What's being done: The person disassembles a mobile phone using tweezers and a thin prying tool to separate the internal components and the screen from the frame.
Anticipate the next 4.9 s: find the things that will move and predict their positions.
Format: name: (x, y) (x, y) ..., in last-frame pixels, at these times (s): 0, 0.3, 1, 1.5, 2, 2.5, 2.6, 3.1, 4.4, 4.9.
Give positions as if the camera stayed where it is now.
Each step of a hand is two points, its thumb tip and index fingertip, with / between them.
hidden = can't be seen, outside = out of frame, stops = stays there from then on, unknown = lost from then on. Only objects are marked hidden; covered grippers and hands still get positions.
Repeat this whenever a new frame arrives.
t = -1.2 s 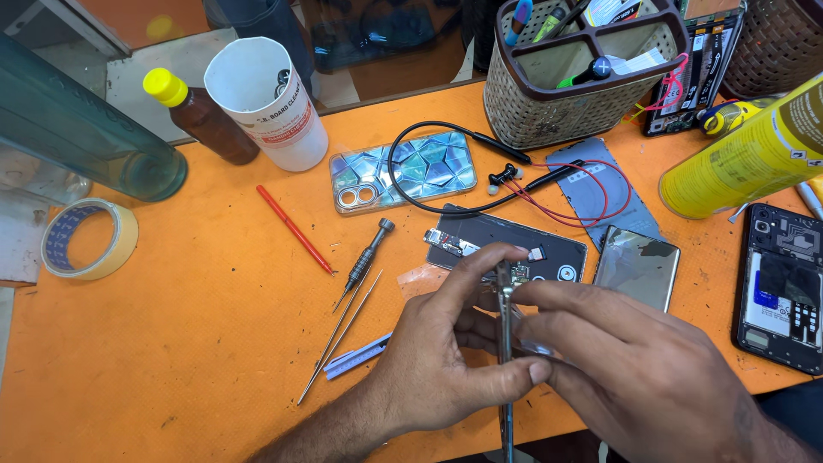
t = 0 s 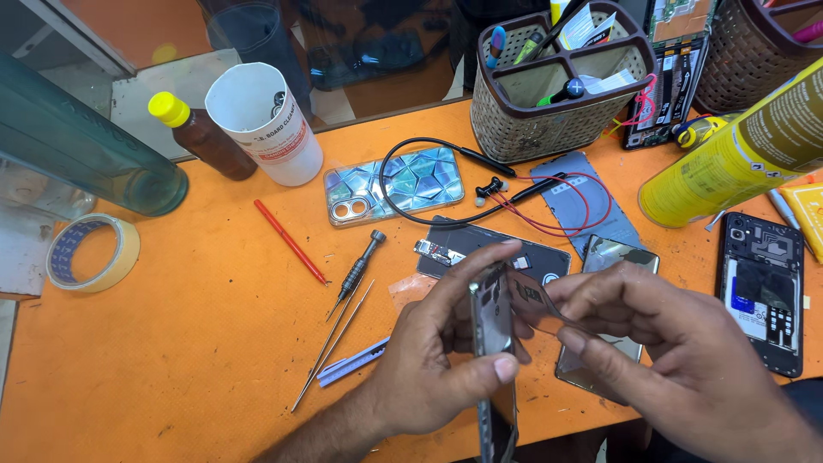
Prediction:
silver phone frame: (494, 367) (515, 339) (507, 363) (494, 369) (489, 373) (483, 366) (488, 367) (493, 371) (545, 382) (520, 362)
copper-backed phone screen panel: (534, 309) (548, 336) (592, 325) (597, 330) (600, 332) (595, 335) (601, 338) (599, 321) (606, 342) (601, 332)
left hand: (512, 367)/(509, 252) (546, 409)/(497, 260) (524, 384)/(523, 270) (488, 361)/(525, 269) (465, 360)/(539, 285) (470, 349)/(525, 274) (472, 352)/(533, 281) (499, 387)/(538, 278) (553, 458)/(496, 305) (531, 425)/(512, 279)
right hand: (580, 350)/(572, 318) (554, 360)/(556, 289) (573, 326)/(566, 302) (590, 316)/(565, 301) (597, 321)/(575, 318) (589, 312)/(566, 307) (593, 313)/(573, 309) (593, 330)/(573, 311) (583, 327)/(571, 308) (586, 318)/(570, 304)

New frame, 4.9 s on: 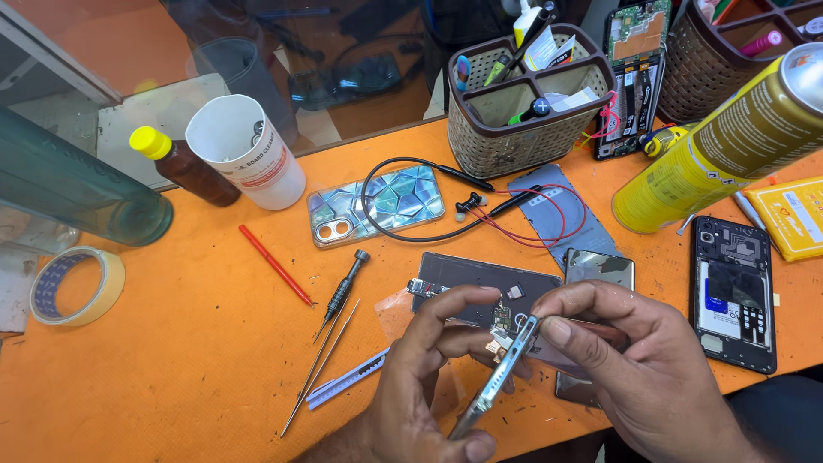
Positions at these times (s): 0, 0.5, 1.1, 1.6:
silver phone frame: (496, 379) (493, 363) (430, 351) (349, 332)
copper-backed phone screen panel: (579, 343) (576, 339) (651, 298) (689, 263)
left hand: (504, 442)/(488, 296) (486, 420)/(494, 287) (441, 354)/(431, 245) (334, 348)/(342, 217)
right hand: (563, 330)/(549, 317) (560, 331)/(551, 316) (726, 266)/(730, 265) (778, 253)/(789, 237)

